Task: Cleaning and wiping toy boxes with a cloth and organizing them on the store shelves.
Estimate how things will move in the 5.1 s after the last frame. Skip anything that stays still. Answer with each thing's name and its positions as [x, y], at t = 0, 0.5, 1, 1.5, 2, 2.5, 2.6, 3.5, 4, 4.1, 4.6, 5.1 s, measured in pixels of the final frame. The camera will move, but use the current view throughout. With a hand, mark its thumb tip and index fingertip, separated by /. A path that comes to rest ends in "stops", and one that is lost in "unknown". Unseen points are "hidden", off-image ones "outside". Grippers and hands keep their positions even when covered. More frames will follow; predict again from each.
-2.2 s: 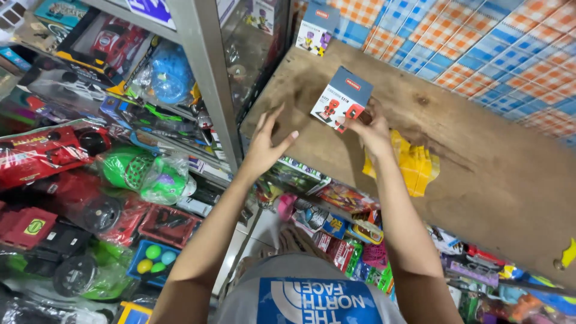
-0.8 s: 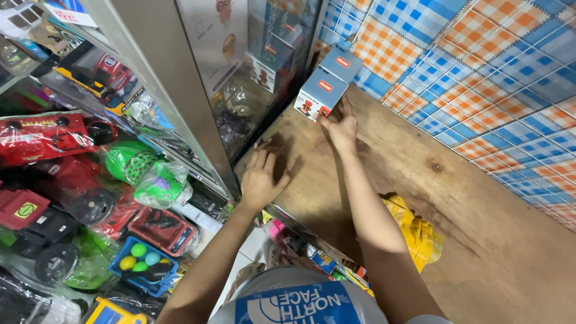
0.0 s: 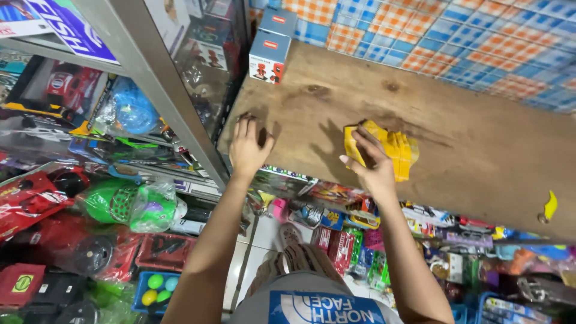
left hand: [270, 137]/[257, 121] [325, 235]/[328, 230] [418, 314]/[419, 310] outside outside outside outside outside outside outside outside outside
right hand: [342, 162]/[352, 135] [434, 253]/[435, 247] outside outside outside outside outside outside outside outside outside outside

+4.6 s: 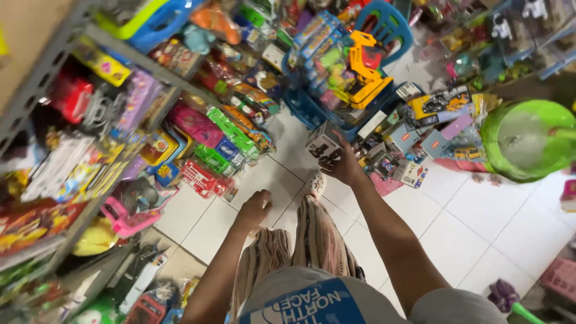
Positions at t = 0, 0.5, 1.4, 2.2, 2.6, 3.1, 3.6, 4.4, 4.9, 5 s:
grey toy box with brown figure: [325, 146] [161, 174] outside outside outside outside outside outside outside outside
left hand: [271, 203]/[269, 196] [132, 265]/[101, 240] outside outside outside outside outside outside outside outside
right hand: [342, 140]/[331, 154] [169, 175]/[169, 175] outside outside outside outside outside outside outside outside

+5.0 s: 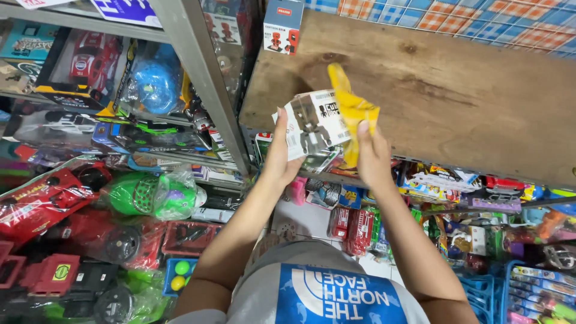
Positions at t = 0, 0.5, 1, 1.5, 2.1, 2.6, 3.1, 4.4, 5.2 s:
grey toy box with brown figure: [313, 123] [302, 105] [308, 110] [320, 72] outside outside outside outside outside
yellow checked cloth: [355, 112] [312, 160] [366, 105] [356, 107] stops
left hand: [280, 111]/[307, 105] [275, 113]/[306, 115] [302, 105]/[274, 81] [289, 61]/[302, 56] [295, 34]/[282, 21] [305, 51]/[293, 15] [303, 57]/[292, 18] outside outside
right hand: [364, 122]/[352, 110] [315, 182]/[313, 146] [402, 86]/[403, 75] [342, 95]/[354, 28] [332, 12]/outside outside outside [299, 15]/outside [295, 7]/outside

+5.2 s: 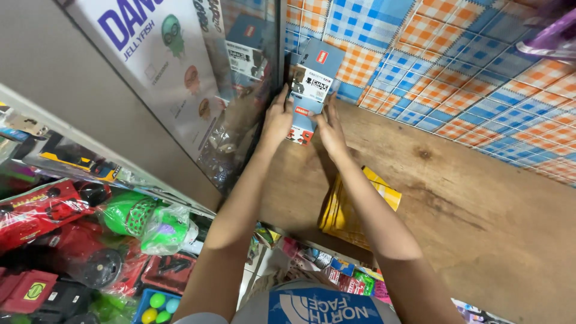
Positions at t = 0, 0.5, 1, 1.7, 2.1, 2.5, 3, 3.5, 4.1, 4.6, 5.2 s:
grey toy box with red figure: [302, 121] [357, 125] stops
left hand: [290, 98]/[285, 83] [330, 226]/[333, 210] [366, 299]/[373, 298] outside outside outside outside outside outside outside outside
right hand: [311, 113]/[335, 92] [420, 215]/[414, 200] outside outside outside outside outside outside outside outside outside

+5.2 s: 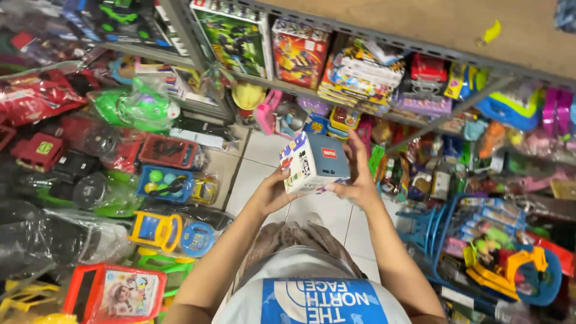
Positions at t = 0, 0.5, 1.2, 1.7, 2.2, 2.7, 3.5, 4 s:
grey toy box with purple figure: [314, 163] [236, 34] outside outside outside outside outside outside
left hand: [286, 172]/[302, 159] [240, 67]/[208, 32] outside outside outside outside outside outside
right hand: [325, 188]/[348, 131] [247, 48]/[263, 2] outside outside outside outside outside outside

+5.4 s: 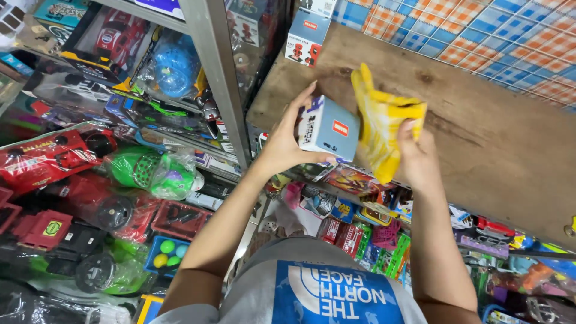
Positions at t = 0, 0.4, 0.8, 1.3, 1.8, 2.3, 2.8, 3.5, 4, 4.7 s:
grey toy box with purple figure: [328, 129] [320, 145] [311, 148] [333, 115] [319, 131] [316, 119] [324, 123] [312, 121] [296, 107] [310, 104]
yellow checked cloth: [383, 121] [340, 124] [329, 127] [366, 136] [355, 129] [354, 134] [360, 129] [342, 124] [319, 129] [335, 138]
left hand: [331, 160]/[312, 87] [322, 170]/[313, 111] [317, 169]/[306, 110] [308, 117]/[308, 97] [288, 108]/[320, 112] [277, 109]/[307, 103] [288, 117]/[287, 106] [289, 109]/[295, 101] [265, 94]/[300, 97] [272, 86]/[291, 78]
right hand: [408, 121]/[383, 116] [345, 140]/[336, 123] [325, 165]/[316, 137] [380, 148]/[360, 130] [363, 157]/[358, 124] [372, 129]/[350, 121] [384, 125]/[354, 110] [315, 155]/[317, 127] [300, 167]/[292, 140] [365, 122]/[350, 109]

